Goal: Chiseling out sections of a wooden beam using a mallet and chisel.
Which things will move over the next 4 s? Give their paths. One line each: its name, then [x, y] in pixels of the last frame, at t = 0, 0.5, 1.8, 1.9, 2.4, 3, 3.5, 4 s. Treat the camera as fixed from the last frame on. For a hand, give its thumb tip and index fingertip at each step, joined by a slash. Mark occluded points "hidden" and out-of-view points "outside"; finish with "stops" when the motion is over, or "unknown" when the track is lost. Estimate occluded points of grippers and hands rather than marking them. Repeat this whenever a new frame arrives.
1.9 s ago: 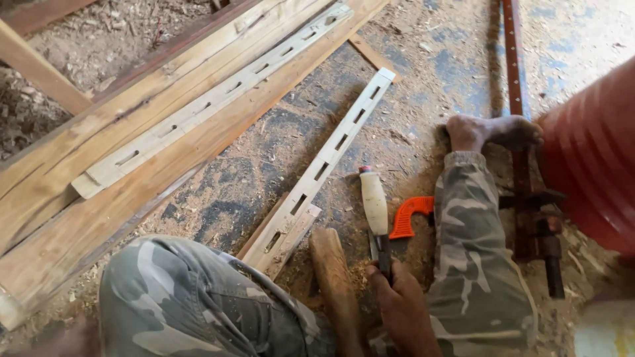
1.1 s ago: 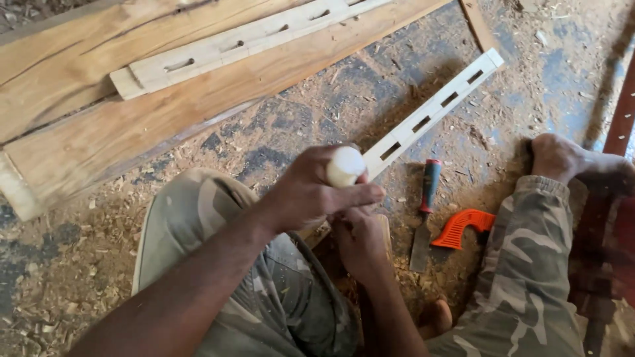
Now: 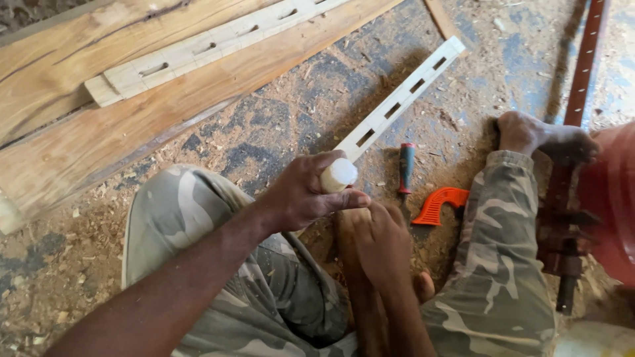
white-handled chisel: [336, 178] [332, 184] [322, 188] [324, 191] [319, 190] [315, 179] [326, 176] [344, 184]
wooden mallet: [362, 283] [393, 267] [545, 141] outside [551, 148] [499, 166] [457, 215] [382, 258]
left hand: [366, 204]/[351, 190] [362, 208]/[348, 198] [352, 208]/[337, 199] [355, 210]/[338, 202] [347, 213]/[333, 206] [341, 194]/[329, 188] [360, 188]/[342, 184] [380, 198]/[350, 208]
right hand: [358, 222]/[370, 208] [383, 297]/[397, 260] [458, 216]/[534, 162] [488, 205]/[555, 170] [429, 230]/[494, 169] [444, 213]/[527, 166] [404, 264]/[435, 216] [366, 307]/[387, 276]

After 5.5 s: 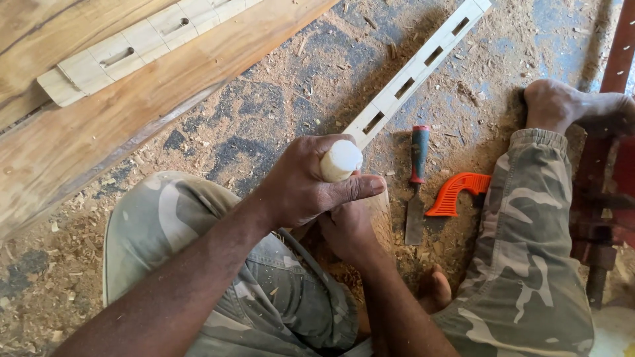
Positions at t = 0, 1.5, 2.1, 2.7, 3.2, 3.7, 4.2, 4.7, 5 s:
white-handled chisel: [338, 165] hidden [342, 189] [331, 191] [328, 195] [309, 186] [271, 146] [295, 181] [323, 219]
wooden mallet: [379, 243] [409, 212] [427, 186] [413, 203] [390, 261] [396, 222] stops
pale beam with rectangular mortises: [374, 123] [374, 123] [374, 123] [374, 123] [374, 123] [374, 123] [371, 118] [361, 119] [361, 119]
left hand: [378, 189]/[355, 185] [386, 225]/[375, 206] [377, 220]/[358, 209] [368, 221]/[358, 194] [364, 208]/[339, 211] [348, 199]/[339, 197] [303, 152]/[285, 138] [329, 181]/[319, 174] [359, 209]/[344, 207]
right hand: [318, 207]/[314, 182] [442, 276]/[476, 208] [467, 261]/[488, 210] [438, 261]/[490, 185] [373, 305]/[390, 270] [349, 218]/[356, 187] [323, 219]/[314, 195] [352, 263]/[352, 229] [355, 273]/[360, 235]

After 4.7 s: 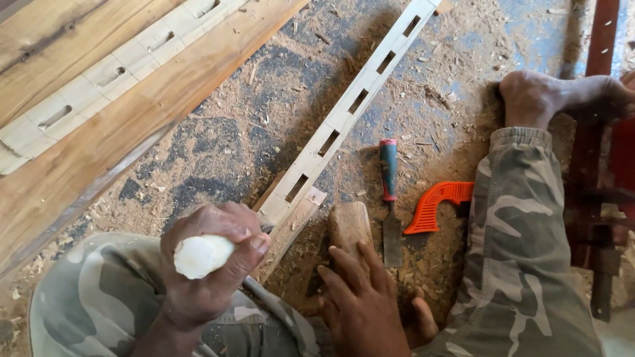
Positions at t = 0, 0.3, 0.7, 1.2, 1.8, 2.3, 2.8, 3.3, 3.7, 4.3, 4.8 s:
white-handled chisel: [216, 250] [251, 288] [255, 260] [288, 200] [284, 192] [284, 205] [288, 197] [283, 211] [282, 205] [321, 148] [163, 273]
wooden mallet: [353, 253] [353, 253] [362, 282] outside outside outside outside [414, 179] [344, 184] [354, 309] [336, 242]
pale beam with rectangular mortises: [328, 143] [328, 143] [328, 143] [328, 143] [328, 143] [328, 143] [328, 143] [328, 143] [328, 143] [336, 124] [324, 141]
left hand: [260, 241]/[244, 237] [297, 267]/[275, 270] [305, 248]/[286, 255] [323, 208]/[308, 213] [317, 204]/[306, 203] [317, 214]/[300, 215] [315, 214]/[299, 215] [311, 219]/[298, 214] [307, 235]/[300, 222] [336, 166]/[323, 144] [207, 253]/[190, 257]
right hand: [324, 303]/[321, 266] [328, 313]/[330, 271] [350, 338]/[369, 282] [516, 297]/[561, 209] [456, 244]/[471, 198] [456, 257]/[533, 184] [460, 270]/[541, 213] [407, 300]/[497, 231] [385, 287]/[424, 217] outside/[353, 342] [281, 275]/[272, 250]

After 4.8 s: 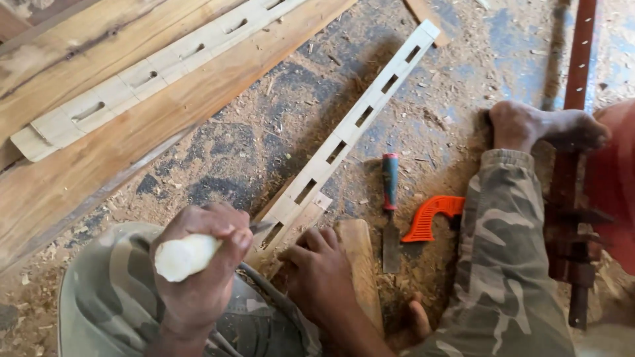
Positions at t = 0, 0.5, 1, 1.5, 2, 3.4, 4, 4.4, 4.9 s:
white-handled chisel: [203, 250] [217, 245] [213, 243] [247, 280] [245, 277] [267, 229] [266, 222] [253, 213] [251, 218]
wooden mallet: [362, 283] [362, 283] [362, 283] [362, 283] [379, 248] hidden outside hidden [373, 289]
left hand: [241, 235]/[227, 237] [256, 230]/[243, 231] [253, 225]/[240, 229] [289, 255]/[271, 256] [287, 266]/[274, 264] [303, 233]/[289, 238] [296, 227]/[283, 232] [287, 223]/[276, 224] [289, 234]/[273, 234]
right hand: [292, 270]/[285, 246] [312, 267]/[315, 247] [313, 270]/[316, 247] [345, 303]/[379, 264] [374, 311]/[400, 222] [412, 309]/[474, 256] [335, 263]/[335, 214] unknown

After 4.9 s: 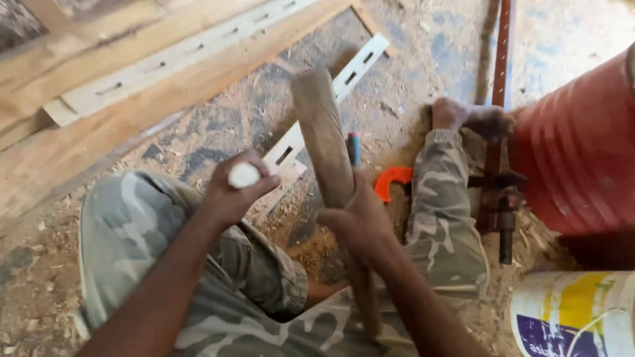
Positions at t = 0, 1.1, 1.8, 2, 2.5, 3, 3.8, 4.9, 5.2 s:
white-handled chisel: [245, 177] [261, 119] [168, 127] stops
wooden mallet: [337, 188] [271, 188] [271, 188] [271, 188] [271, 188] [289, 217] [191, 113] [226, 109] [240, 104]
chisel with red and teal handle: [354, 159] [360, 198] [228, 151] [189, 137] [236, 165] [233, 169] hidden hidden [262, 169]
left hand: [276, 190]/[263, 190] [263, 137]/[254, 110] [183, 72]/[192, 83] [186, 102]/[184, 101] [261, 162]/[246, 171] [260, 166]/[248, 170] [258, 189]/[261, 176] [282, 162]/[283, 150] [288, 170]/[290, 155]
right hand: [323, 222]/[343, 181] [353, 222]/[367, 208] [287, 211]/[283, 200] [285, 232]/[282, 205] [309, 256]/[310, 237] [322, 292]/[358, 238] [288, 186]/[266, 124] [319, 205]/[330, 123] [325, 196]/[338, 110]

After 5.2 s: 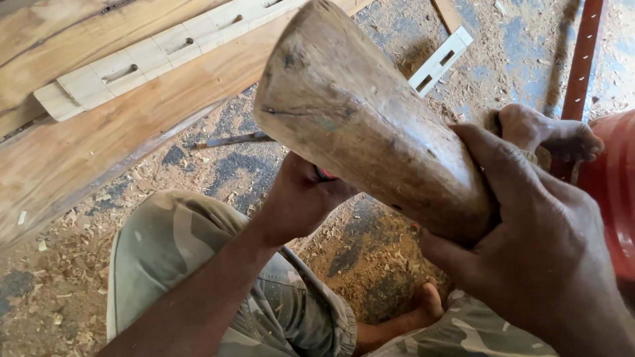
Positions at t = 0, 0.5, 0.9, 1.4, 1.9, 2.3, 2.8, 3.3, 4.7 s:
wooden mallet: [397, 144] [376, 132] [365, 117] [373, 107] [396, 161] [442, 261] [434, 153] [447, 281] hidden
chisel with red and teal handle: [322, 175] [325, 175] [327, 175] [334, 178] [328, 203] [338, 225] [326, 146] [330, 175] [397, 181]
pale beam with rectangular mortises: [419, 89] [419, 89] [419, 89] [419, 89] [419, 89] [419, 89] [344, 144] [385, 151] [364, 142]
left hand: [361, 185]/[366, 166] [364, 184]/[372, 175] [362, 185]/[368, 169] [364, 194]/[358, 189] [355, 217]/[353, 191] [371, 242]/[374, 200] [358, 167]/[341, 170] [359, 205]/[344, 191] [432, 214]/[414, 192]
right hand: [420, 239]/[466, 128] [421, 224]/[434, 114] [421, 205]/[424, 102] [425, 194]/[426, 74] [394, 216]/[395, 128] [398, 251]/[415, 162] [438, 233]/[507, 129] [402, 268]/[438, 223] [350, 212]/[349, 208]

